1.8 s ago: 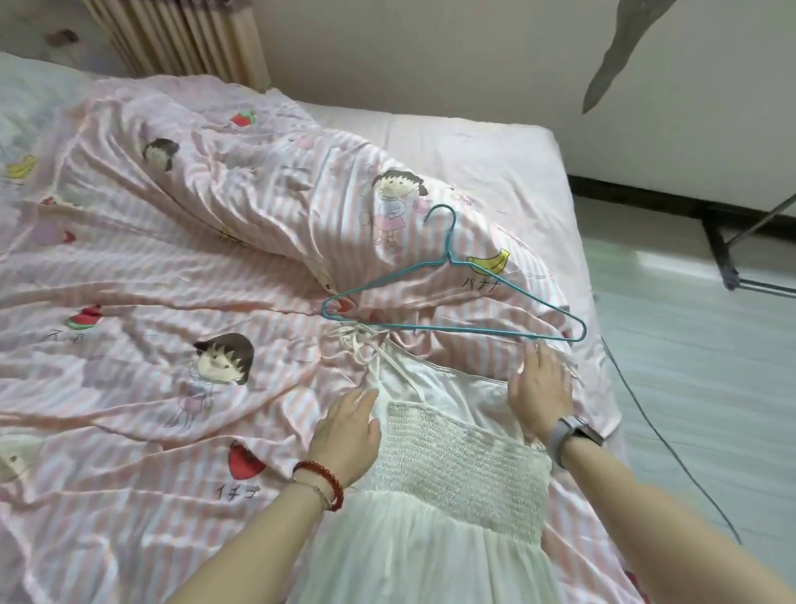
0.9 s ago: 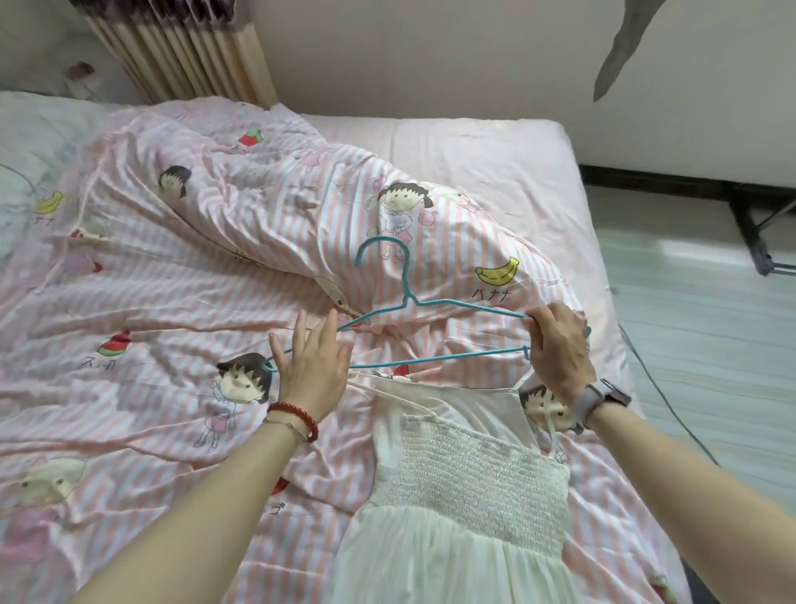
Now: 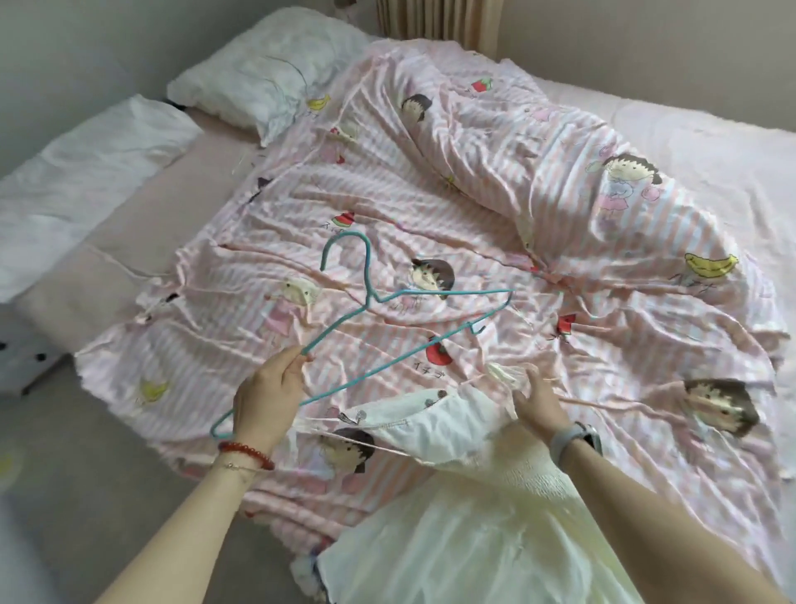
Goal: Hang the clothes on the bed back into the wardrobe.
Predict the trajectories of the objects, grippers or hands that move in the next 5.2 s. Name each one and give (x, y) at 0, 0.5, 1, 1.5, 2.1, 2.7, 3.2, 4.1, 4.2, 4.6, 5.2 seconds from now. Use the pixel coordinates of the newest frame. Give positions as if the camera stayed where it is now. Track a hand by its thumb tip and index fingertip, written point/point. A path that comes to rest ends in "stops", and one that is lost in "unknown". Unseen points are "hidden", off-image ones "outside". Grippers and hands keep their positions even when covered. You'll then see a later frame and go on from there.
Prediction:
teal wire hanger: (376, 331) (357, 334) (372, 343) (373, 331) (32, 347) hidden hidden hidden hidden hidden hidden
white smocked strap dress: (485, 511) (473, 526) (480, 527) (490, 504) (360, 469) outside outside outside outside outside outside
left hand: (290, 356)/(306, 352) (288, 366)/(300, 366) (304, 368)/(316, 371) (301, 356)/(314, 358) outside unknown
right hand: (517, 393)/(524, 376) (502, 397)/(500, 408) (490, 358)/(489, 370) (475, 334)/(473, 334) (82, 293)/(55, 194) unknown

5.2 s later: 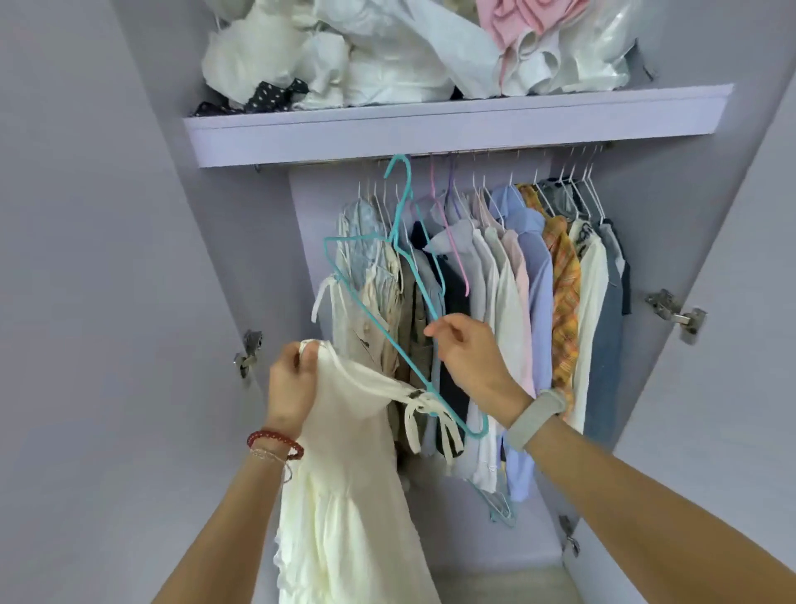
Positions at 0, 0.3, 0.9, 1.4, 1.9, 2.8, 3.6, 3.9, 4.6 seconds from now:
teal wire hanger: (396, 286) (368, 280) (326, 233) (340, 225) (336, 230) (339, 231) (321, 232) (320, 230) (282, 217)
white smocked strap dress: (342, 486) (279, 427) (288, 334) (312, 297) (306, 284) (310, 324) (328, 324) (323, 322) (302, 321)
pale blue and cream garments: (369, 262) (369, 262) (369, 262) (369, 262) (369, 262) (369, 262) (369, 262) (369, 262) (320, 278)
left hand: (309, 342)/(316, 347) (242, 321)/(256, 319) (264, 252)/(269, 257) (305, 229)/(310, 229) (293, 196)/(298, 197) (353, 240)/(354, 239) (329, 231)/(325, 231) (322, 239)/(329, 231) (279, 241)/(284, 227)
right hand: (435, 322)/(423, 332) (407, 319)/(392, 325) (344, 252)/(340, 261) (354, 238)/(342, 247) (343, 240)/(337, 250) (387, 262)/(379, 249) (327, 265)/(324, 245) (379, 259)/(382, 242) (306, 255)/(309, 244)

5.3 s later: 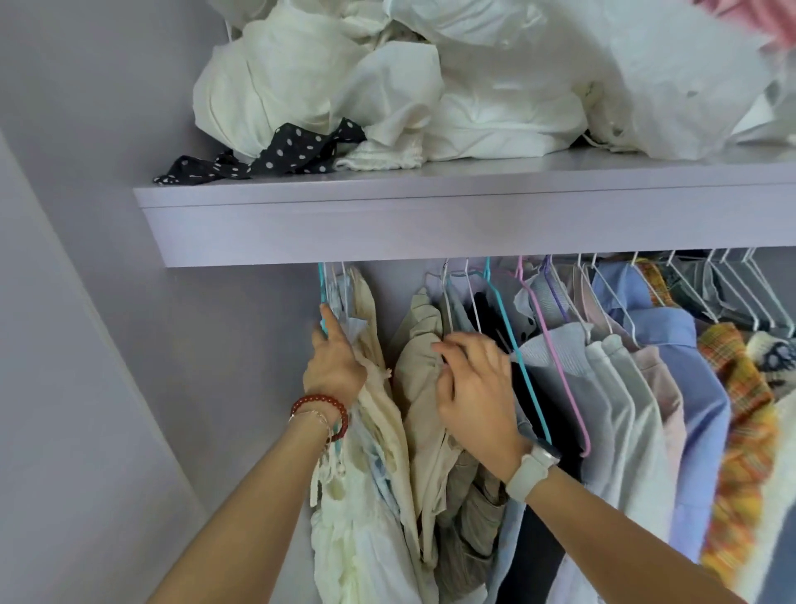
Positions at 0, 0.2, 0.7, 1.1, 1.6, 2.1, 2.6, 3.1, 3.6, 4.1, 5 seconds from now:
teal wire hanger: (323, 305) (316, 299) (289, 309) (288, 361) stops
white smocked strap dress: (342, 536) (347, 544) (339, 552) (375, 531) stops
pale blue and cream garments: (373, 411) (364, 403) (354, 414) (349, 382) stops
beige and khaki trousers on white hangers: (450, 467) (450, 467) (450, 467) (461, 456) (426, 444) (423, 461) (411, 467) (389, 394) stops
blue jeans on teal hanger: (512, 511) (512, 511) (512, 511) (516, 473) (462, 401) (422, 404) stops
black garment on pink hanger: (547, 523) (547, 523) (547, 523) (547, 523) (547, 523) (509, 461) (482, 505) (502, 419) stops
bunch of grey, white and pink tops: (628, 436) (628, 436) (628, 436) (628, 436) (628, 436) (628, 436) (628, 436) (618, 472) (611, 486) (637, 491) (627, 492)
periwinkle blue shirt: (694, 411) (694, 411) (694, 411) (694, 411) (694, 411) (694, 411) (694, 411) (694, 411) (694, 411) (692, 442) (657, 465)
orange plaid shirt: (744, 430) (744, 430) (744, 430) (744, 430) (744, 430) (744, 430) (744, 430) (744, 430) (744, 430) (760, 410) (724, 515)
left hand: (353, 360)/(320, 303) (311, 361)/(299, 306) (292, 371)/(290, 322) (468, 353)/(448, 344) (411, 360)/(419, 341) (424, 357)/(405, 334) (419, 363)/(400, 338) (596, 376)/(554, 336) (547, 378)/(531, 348) (617, 377)/(556, 334) (599, 376)/(555, 339)
right hand: (448, 370)/(435, 347) (474, 372)/(481, 333) (488, 368)/(513, 334) (512, 398)/(512, 366) (438, 389)/(440, 353) (534, 388)/(548, 356) (459, 388)/(460, 357) (644, 381)/(648, 359) (589, 385)/(583, 349) (687, 390)/(691, 366) (646, 386)/(639, 370)

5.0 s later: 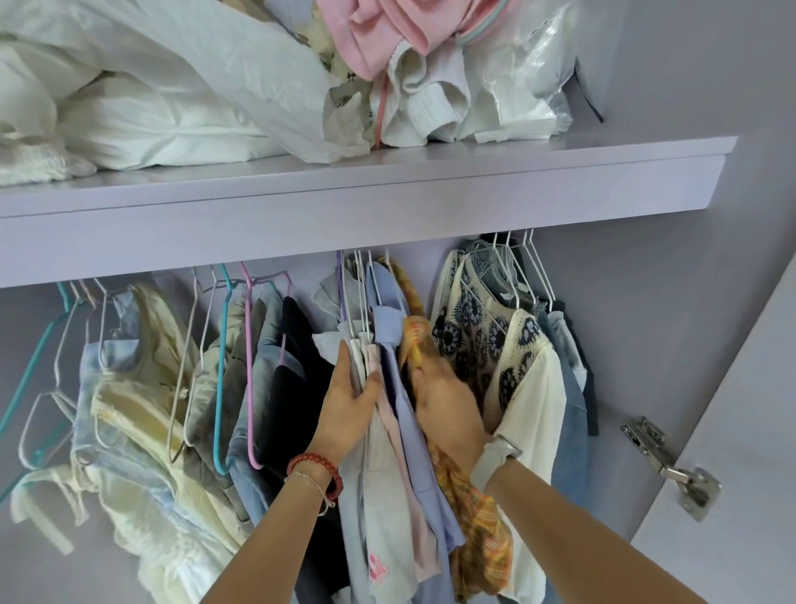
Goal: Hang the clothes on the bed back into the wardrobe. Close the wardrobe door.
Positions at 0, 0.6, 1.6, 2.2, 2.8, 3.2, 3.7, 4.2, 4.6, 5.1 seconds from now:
bunch of grey, white and pink tops: (383, 479) (380, 485) (391, 499) (356, 492) stops
periwinkle blue shirt: (413, 448) (427, 487) (438, 489) outside outside outside hidden hidden hidden hidden
orange plaid shirt: (460, 486) (451, 465) (465, 473) hidden hidden hidden hidden hidden hidden hidden
left hand: (376, 369)/(344, 337) (438, 356)/(414, 312) (432, 360)/(413, 317) outside unknown
right hand: (415, 373)/(418, 358) (514, 336)/(507, 300) (525, 339)/(536, 302) unknown

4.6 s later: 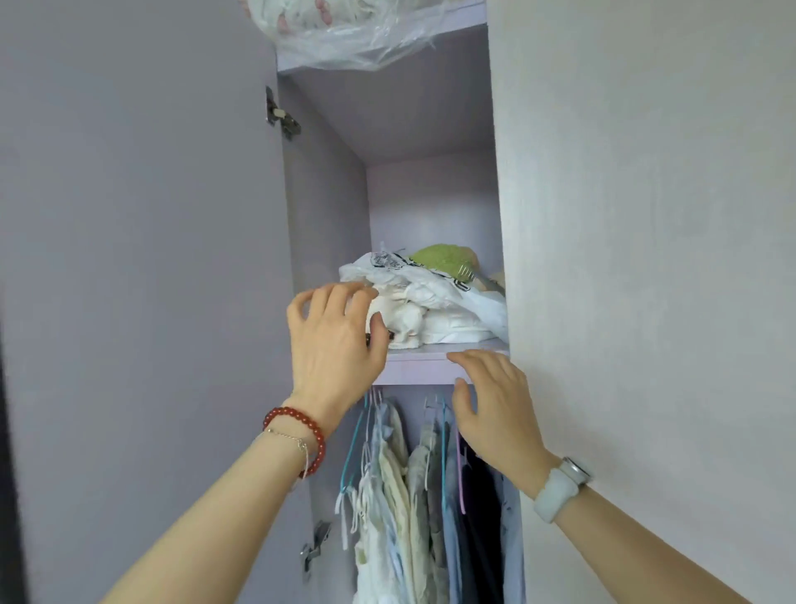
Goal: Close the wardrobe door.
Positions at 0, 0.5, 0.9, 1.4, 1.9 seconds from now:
wardrobe door with black handle: (149, 299) (140, 366) (206, 415) (383, 339) (381, 321)
left hand: (373, 313)/(372, 302) (75, 417)/outside (212, 414)/(157, 336) (475, 356)/(485, 318) (498, 349)/(497, 310)
right hand: (461, 383)/(448, 360) (215, 463)/(203, 428) (338, 444)/(321, 415) (490, 449)/(491, 396) (508, 423)/(505, 375)

